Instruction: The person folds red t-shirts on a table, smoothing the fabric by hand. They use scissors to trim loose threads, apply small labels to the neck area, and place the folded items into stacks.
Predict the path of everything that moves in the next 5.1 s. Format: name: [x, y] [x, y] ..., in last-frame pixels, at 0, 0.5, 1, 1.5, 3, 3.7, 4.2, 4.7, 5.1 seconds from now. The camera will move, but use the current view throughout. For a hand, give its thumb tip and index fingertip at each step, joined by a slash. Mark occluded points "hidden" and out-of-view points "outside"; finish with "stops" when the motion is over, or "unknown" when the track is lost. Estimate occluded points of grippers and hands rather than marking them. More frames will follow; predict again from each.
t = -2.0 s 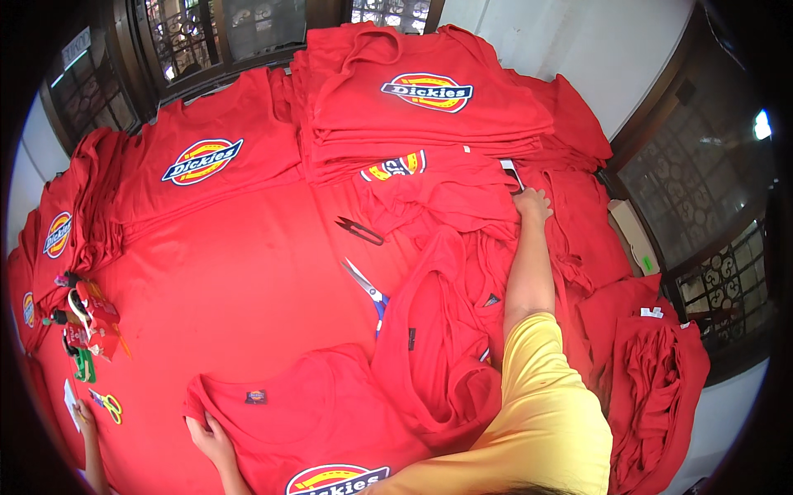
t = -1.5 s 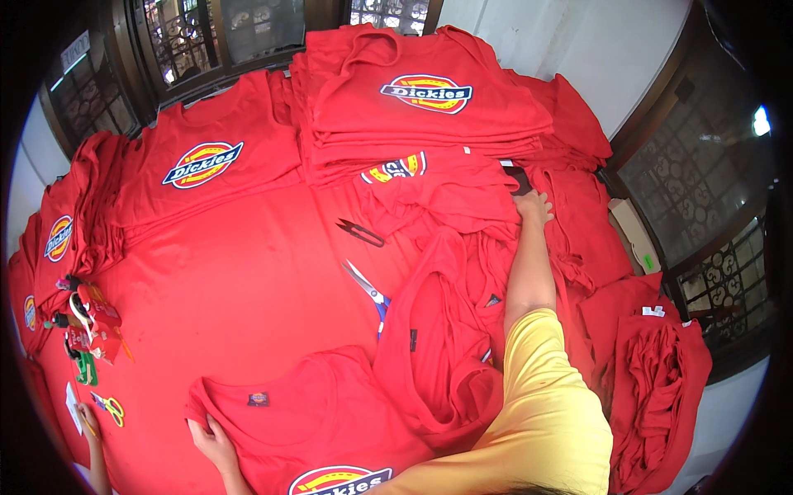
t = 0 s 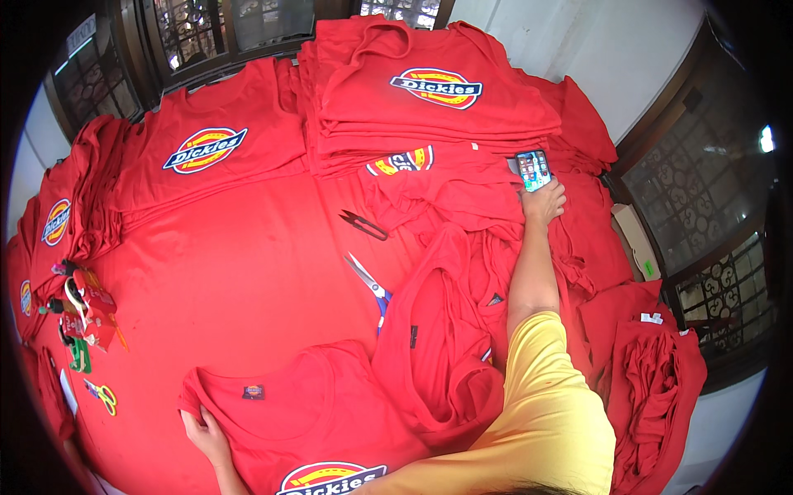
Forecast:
smartphone: [534, 170] [532, 170] [519, 177] [521, 196] [513, 195] [528, 195] stops
right hand: [525, 191]/[555, 179] [525, 191]/[555, 179] [515, 193]/[538, 180] [532, 208]/[534, 209] [528, 205]/[532, 208] [528, 206]/[533, 209] [522, 210]/[536, 210] [523, 211]/[543, 215] [526, 208]/[545, 212]

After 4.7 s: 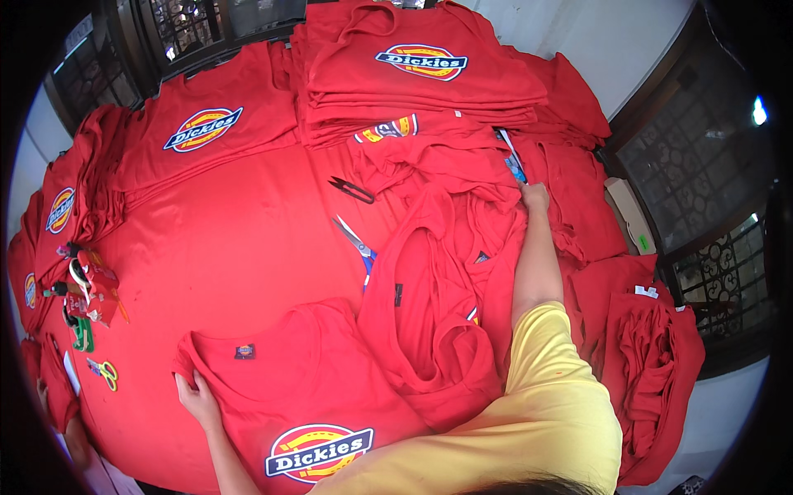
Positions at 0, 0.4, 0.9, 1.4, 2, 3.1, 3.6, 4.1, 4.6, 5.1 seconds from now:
right hand: [516, 182]/[537, 187] [519, 179]/[538, 184] [520, 181]/[538, 182] [520, 176]/[540, 178] [512, 181]/[536, 172] [529, 180]/[543, 178] [526, 184]/[520, 169] [543, 170]/[529, 157] [542, 194]/[531, 182] [541, 197]/[530, 184]

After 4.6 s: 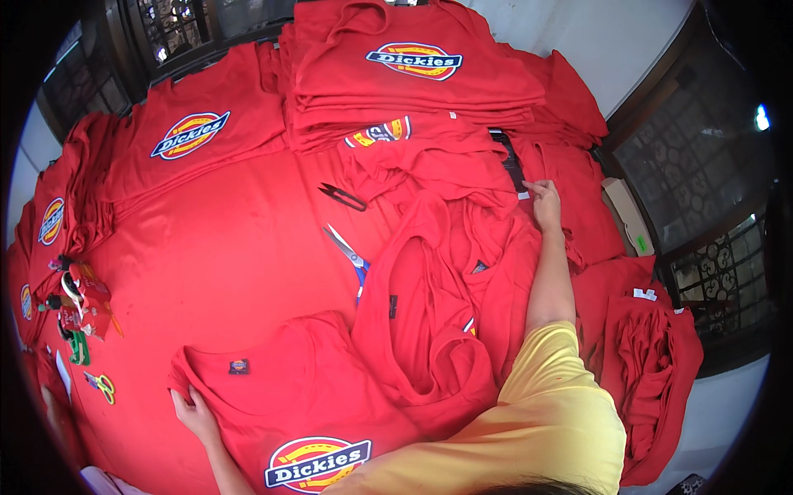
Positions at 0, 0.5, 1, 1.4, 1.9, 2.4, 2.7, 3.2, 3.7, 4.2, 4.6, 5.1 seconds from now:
red Dickies tank top: [306, 420] [305, 419] [305, 419] [305, 419] [305, 422] [297, 470] outside outside [253, 445] [239, 439] [246, 443] [250, 440]
left hand: [187, 389]/[177, 379] [188, 388]/[176, 378] [188, 388]/[176, 379] [188, 387]/[177, 377] [189, 382]/[184, 372] [219, 481]/[219, 467] outside unknown
right hand: [537, 195]/[524, 183] [535, 197]/[524, 185] [532, 196]/[522, 183] [535, 194]/[526, 180] [448, 215]/[441, 217] [383, 427]/[366, 422] outside outside [318, 303]/[295, 311] [287, 288]/[278, 292] [307, 303]/[286, 317] [244, 345]/[229, 329]

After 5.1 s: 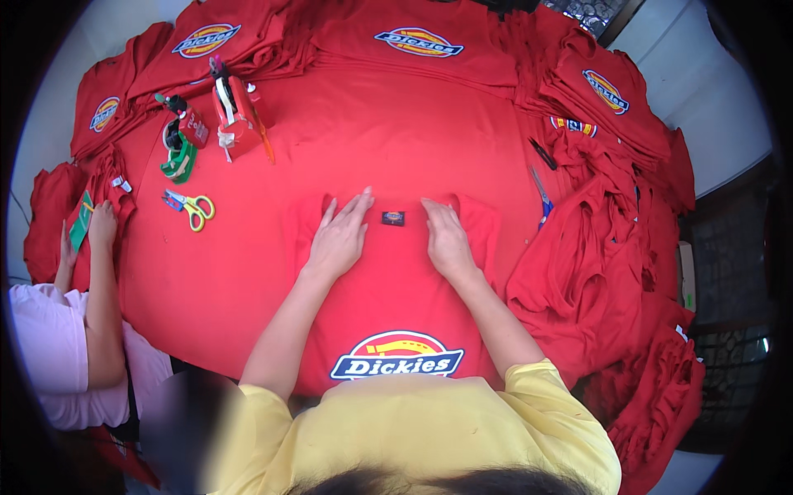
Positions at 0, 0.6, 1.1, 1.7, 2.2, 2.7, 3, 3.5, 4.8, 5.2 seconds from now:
left hand: [362, 224]/[367, 191] [366, 233]/[377, 209] [379, 251]/[389, 228] [371, 245]/[376, 220] [302, 209]/[302, 190] [283, 226]/[299, 228] [288, 178]/[321, 183] [330, 245]/[349, 238] [410, 390]/[416, 321] [368, 318]/[385, 320]
right hand: [432, 222]/[426, 203] [390, 252]/[389, 229] [405, 213]/[406, 209] [404, 195]/[412, 192] [479, 185]/[482, 179] [527, 217]/[493, 222] [506, 182]/[476, 186] [466, 248]/[460, 252] [418, 386]/[396, 321] [414, 282]/[408, 280]

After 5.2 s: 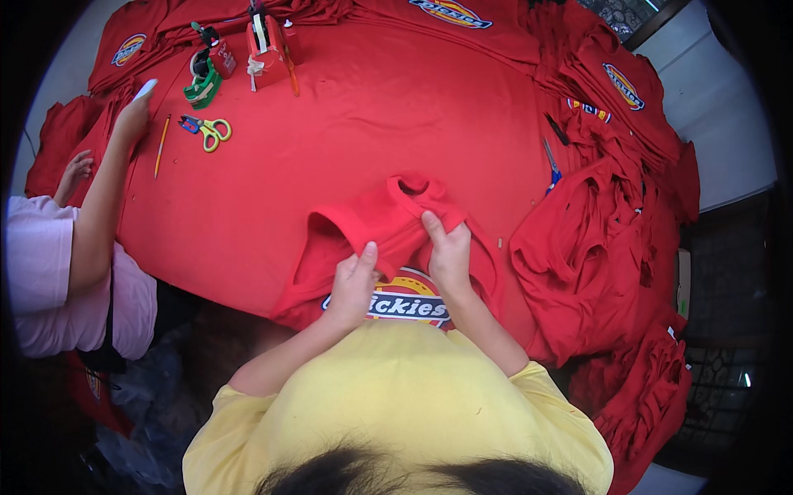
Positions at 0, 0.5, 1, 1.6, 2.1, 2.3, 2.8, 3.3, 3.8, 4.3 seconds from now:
red Dickies tank top: [396, 254] [396, 249] [390, 253] [411, 264] [418, 261] [418, 261] [415, 258] [406, 261] [383, 262] [380, 257]
left hand: [372, 246]/[388, 253] [292, 108]/[319, 113] [279, 248]/[284, 246] [386, 344]/[393, 318] [338, 295]/[346, 288] [326, 294]/[333, 291] [337, 318]/[338, 307] [303, 255]/[304, 244] [389, 181]/[386, 167] [390, 312]/[385, 301]
right hand: [425, 212]/[419, 211] [549, 146]/[497, 138] [475, 168]/[461, 166] [474, 183]/[465, 165] [369, 322]/[373, 312] [367, 322]/[371, 310] [354, 317]/[355, 314] [483, 300]/[495, 300] [426, 296]/[414, 280] [437, 301]/[425, 294]

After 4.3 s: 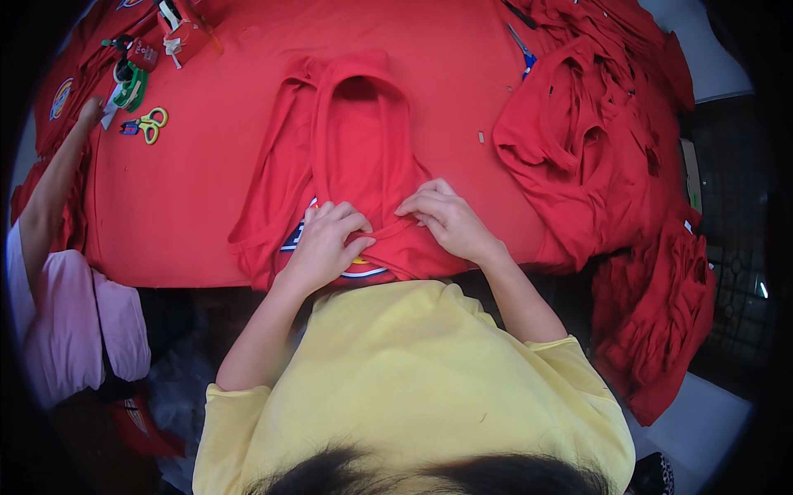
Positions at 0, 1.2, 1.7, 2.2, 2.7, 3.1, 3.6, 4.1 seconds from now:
red Dickies tank top: [349, 186] [317, 96] [339, 81] [353, 84] [351, 101] [338, 97] [338, 98] [340, 118]
left hand: [371, 243]/[362, 232] [152, 26]/[144, 20] [228, 229]/[218, 203] [211, 211]/[201, 207] [198, 226]/[186, 205] [198, 227]/[200, 223] [203, 218]/[206, 223] [201, 240]/[194, 216]
right hand: [421, 217]/[405, 212] outside [501, 185]/[494, 159] [507, 186]/[515, 177] [508, 203]/[510, 193] [517, 189]/[518, 184] [523, 178]/[525, 181] [520, 189]/[530, 183]

